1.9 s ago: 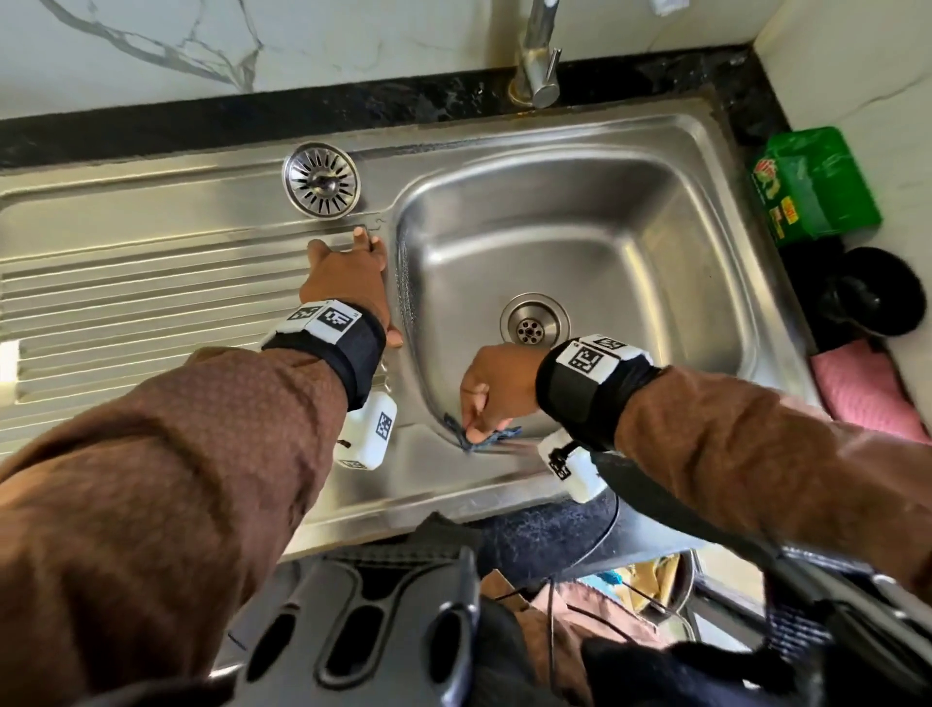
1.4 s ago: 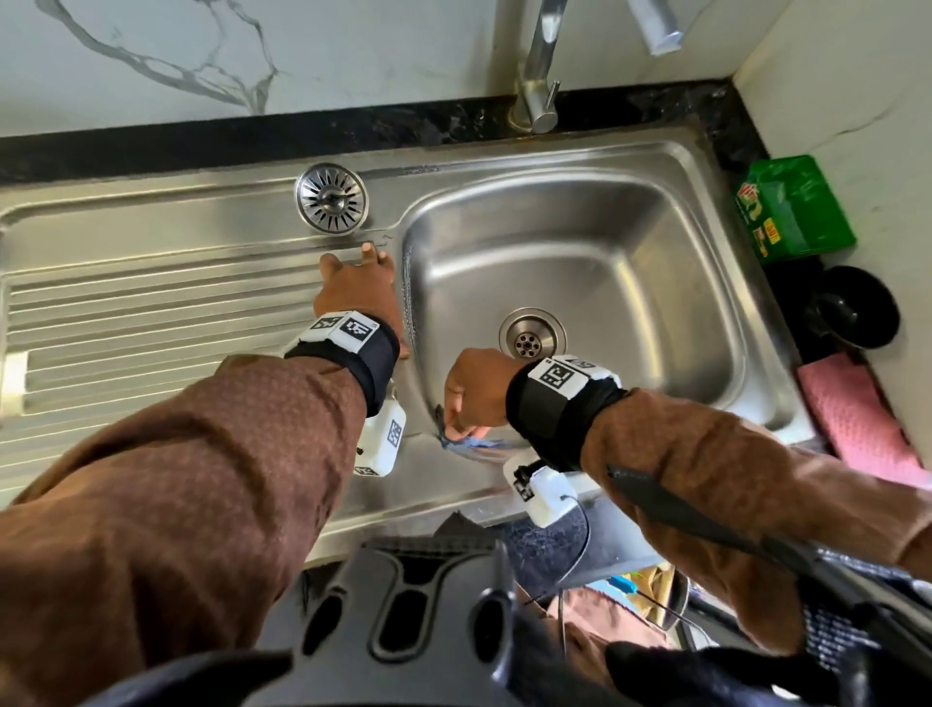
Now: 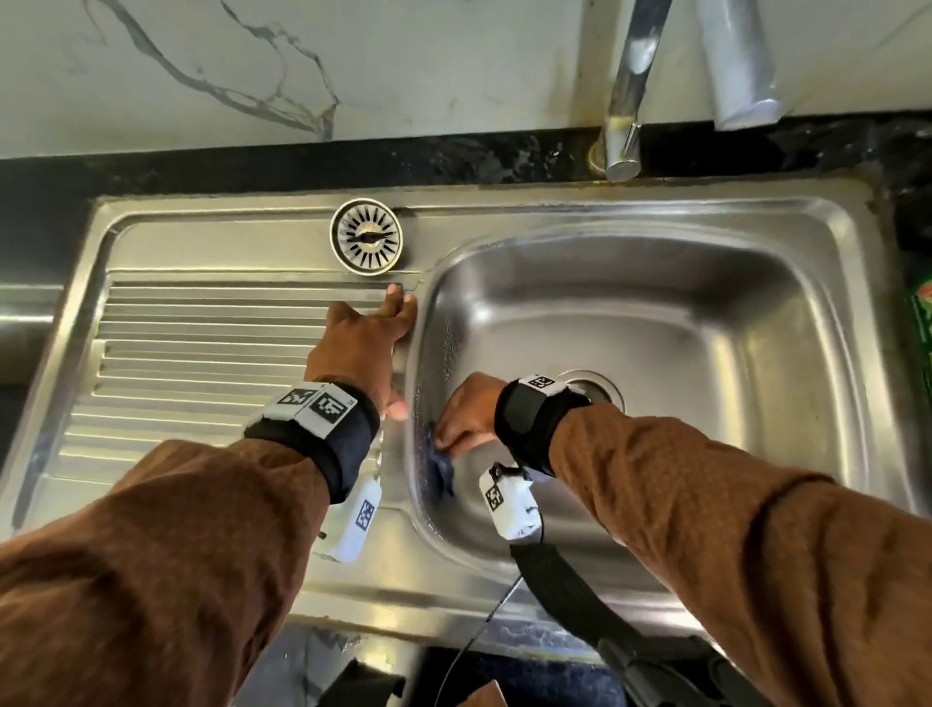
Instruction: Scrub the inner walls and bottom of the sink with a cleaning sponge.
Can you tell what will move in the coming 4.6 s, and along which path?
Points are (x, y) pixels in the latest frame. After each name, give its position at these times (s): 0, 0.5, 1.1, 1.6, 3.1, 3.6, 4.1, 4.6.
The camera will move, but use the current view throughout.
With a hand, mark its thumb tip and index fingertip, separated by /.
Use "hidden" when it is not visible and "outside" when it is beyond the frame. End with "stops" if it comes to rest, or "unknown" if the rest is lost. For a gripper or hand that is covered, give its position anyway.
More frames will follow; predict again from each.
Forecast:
blue scouring sponge: (438, 466) (447, 462) (446, 303) (453, 292) (458, 298) (452, 301) (468, 306) (448, 309)
right hand: (446, 444)/(442, 435) (447, 436)/(445, 427) (456, 302)/(458, 301) (460, 292)/(460, 281) (467, 333)/(463, 297) (452, 332)/(452, 296) (458, 343)/(450, 311) (454, 355)/(443, 321)

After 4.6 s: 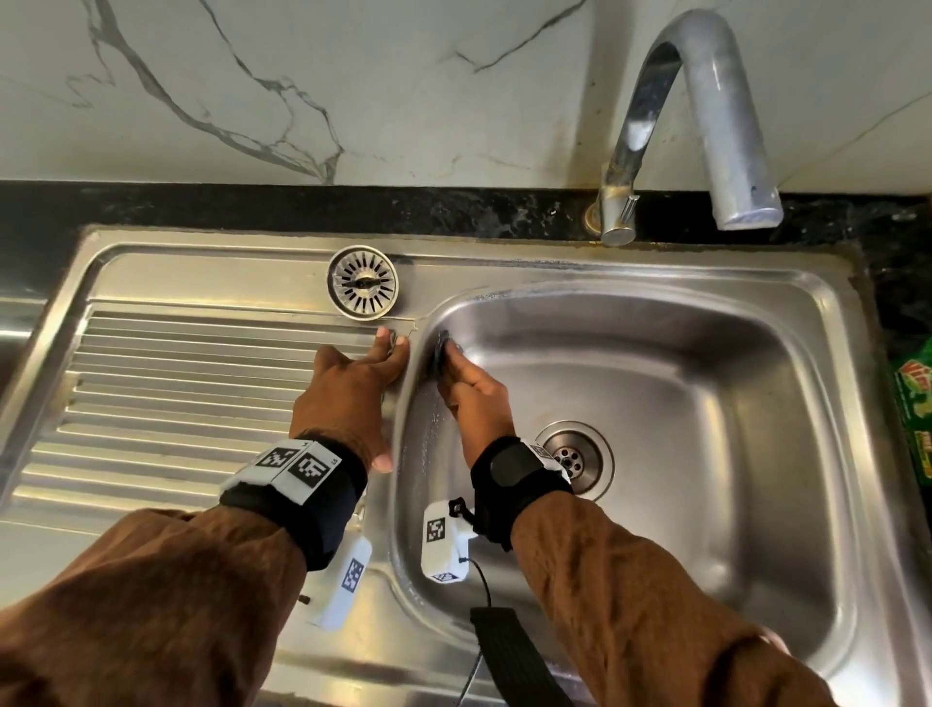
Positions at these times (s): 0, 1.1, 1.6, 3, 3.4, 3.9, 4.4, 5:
blue scouring sponge: (440, 354) (431, 407) (432, 373) (414, 516) (406, 504) (409, 586) (418, 601) (426, 616)
left hand: (375, 474)/(407, 339) (375, 473)/(406, 340) (379, 472)/(405, 340) (374, 464)/(403, 348) (372, 409)/(402, 338) (385, 404)/(403, 336) (386, 416)/(401, 337) (375, 410)/(394, 340)
right hand: (444, 401)/(434, 365) (434, 420)/(419, 396) (437, 425)/(413, 393) (424, 485)/(420, 486) (413, 496)/(412, 502) (391, 570)/(406, 556) (399, 584)/(409, 565) (409, 612)/(424, 594)

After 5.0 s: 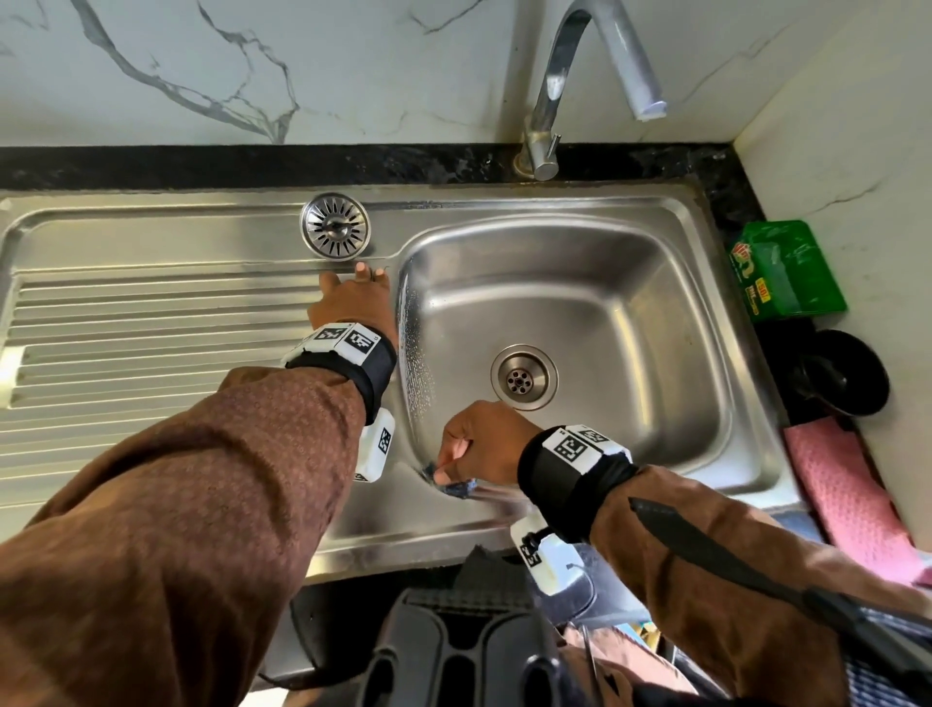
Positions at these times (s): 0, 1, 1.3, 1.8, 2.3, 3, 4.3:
blue scouring sponge: (450, 483) (555, 481) (443, 468) (441, 463) (411, 397) (412, 292) (416, 275)
left hand: (368, 336)/(373, 276) (384, 397)/(367, 319) (375, 378)/(365, 313) (378, 384)/(367, 308) (377, 378)/(371, 304) (401, 404)/(381, 291) (380, 331)/(403, 243)
right hand: (437, 482)/(444, 468) (545, 481)/(540, 475) (444, 455)/(440, 450) (445, 448)/(434, 453) (426, 396)/(414, 396) (421, 324)/(398, 300) (399, 277)/(409, 278)

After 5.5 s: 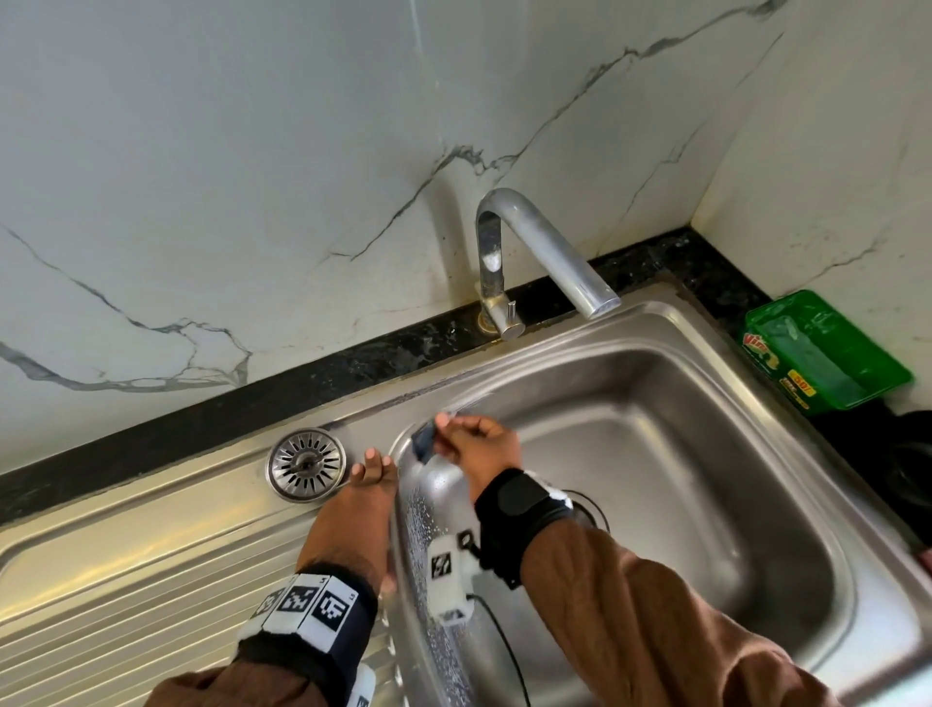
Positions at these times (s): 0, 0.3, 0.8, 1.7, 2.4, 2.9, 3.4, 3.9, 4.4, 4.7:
blue scouring sponge: (425, 439) (473, 413) (562, 374) (474, 416) (569, 379) (527, 401) (553, 392) (466, 453) (503, 444) (475, 458)
left hand: (387, 524)/(395, 443) (395, 545)/(396, 454) (392, 536)/(386, 435) (389, 545)/(390, 439) (383, 553)/(387, 440) (384, 545)/(392, 432) (381, 553)/(393, 435) (381, 546)/(394, 441) (387, 560)/(396, 450) (387, 567)/(395, 450)
right hand: (435, 425)/(443, 428) (490, 401)/(499, 408) (577, 353)/(584, 356) (493, 406)/(501, 407) (560, 384)/(568, 376) (528, 391)/(521, 399) (591, 368)/(547, 385) (537, 374)/(490, 420) (483, 439)/(490, 438) (487, 496)/(476, 454)

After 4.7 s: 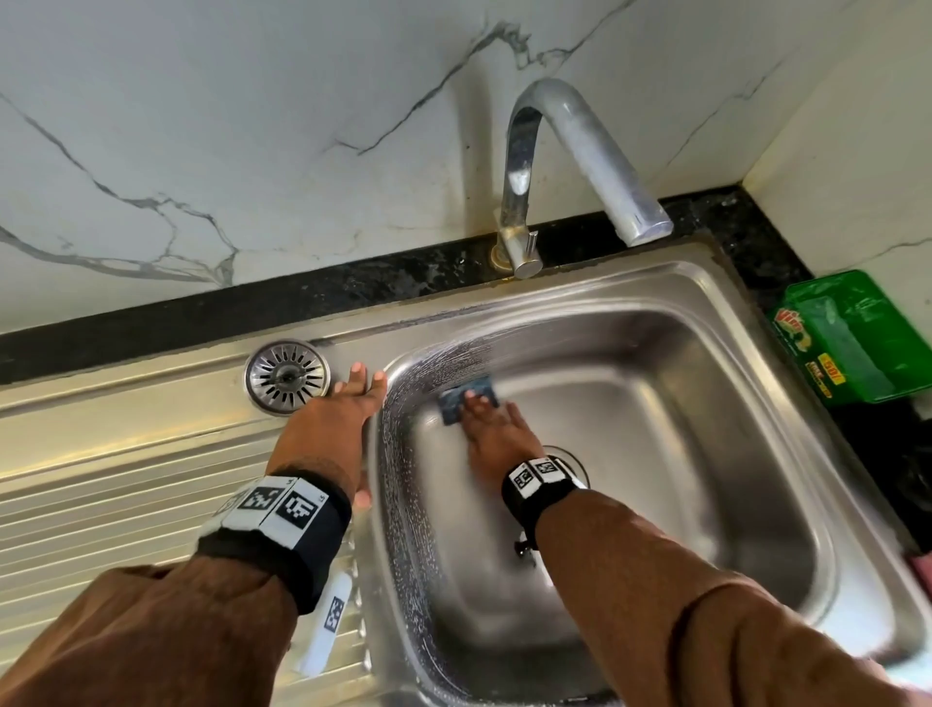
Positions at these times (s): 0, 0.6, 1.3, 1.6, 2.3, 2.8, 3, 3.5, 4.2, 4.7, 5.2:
blue scouring sponge: (466, 401) (442, 419) (470, 437) (467, 443) (466, 575) (498, 426) (472, 474) (503, 614) (434, 568) (490, 678) (573, 692)
left hand: (360, 493)/(383, 377) (358, 485)/(383, 377) (358, 498)/(384, 375) (357, 500)/(381, 374) (352, 503)/(382, 368) (346, 498)/(382, 372) (344, 493)/(382, 370) (345, 489)/(382, 370) (346, 502)/(379, 373) (340, 468)/(378, 372) (355, 490)/(380, 374)
right hand: (472, 440)/(467, 397) (446, 457)/(445, 407) (484, 481)/(476, 454) (490, 481)/(485, 459) (499, 581)/(487, 564) (532, 472)/(517, 452) (504, 533)/(488, 495) (535, 593)/(517, 594) (459, 583)/(462, 591) (494, 660)/(510, 664) outside/(595, 704)

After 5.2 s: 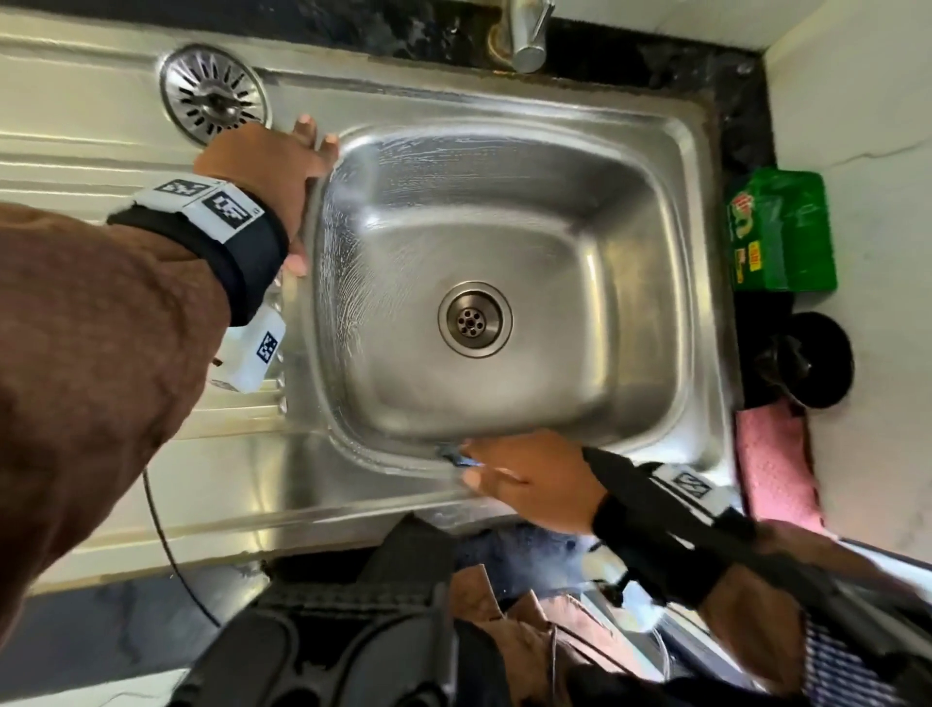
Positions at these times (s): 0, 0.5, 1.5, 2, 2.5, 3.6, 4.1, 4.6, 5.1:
blue scouring sponge: (460, 456) (426, 457) hidden hidden hidden (659, 285) (674, 156) (619, 125) (556, 121)
left hand: (287, 259)/(331, 142) (285, 267)/(326, 140) (507, 347)/(514, 330) (468, 416)/(451, 357) (486, 406)/(452, 377) (485, 383)/(476, 361) (457, 282)/(458, 231) (281, 221)/(292, 139) (268, 271)/(271, 143)
right hand: (467, 479)/(474, 469) (516, 463)/(506, 454) (594, 407)/(605, 425) (481, 408)/(508, 423) (565, 417)/(568, 419) (660, 317)/(649, 274) (612, 227)/(671, 159) (585, 169)/(619, 121) (522, 163)/(554, 119)

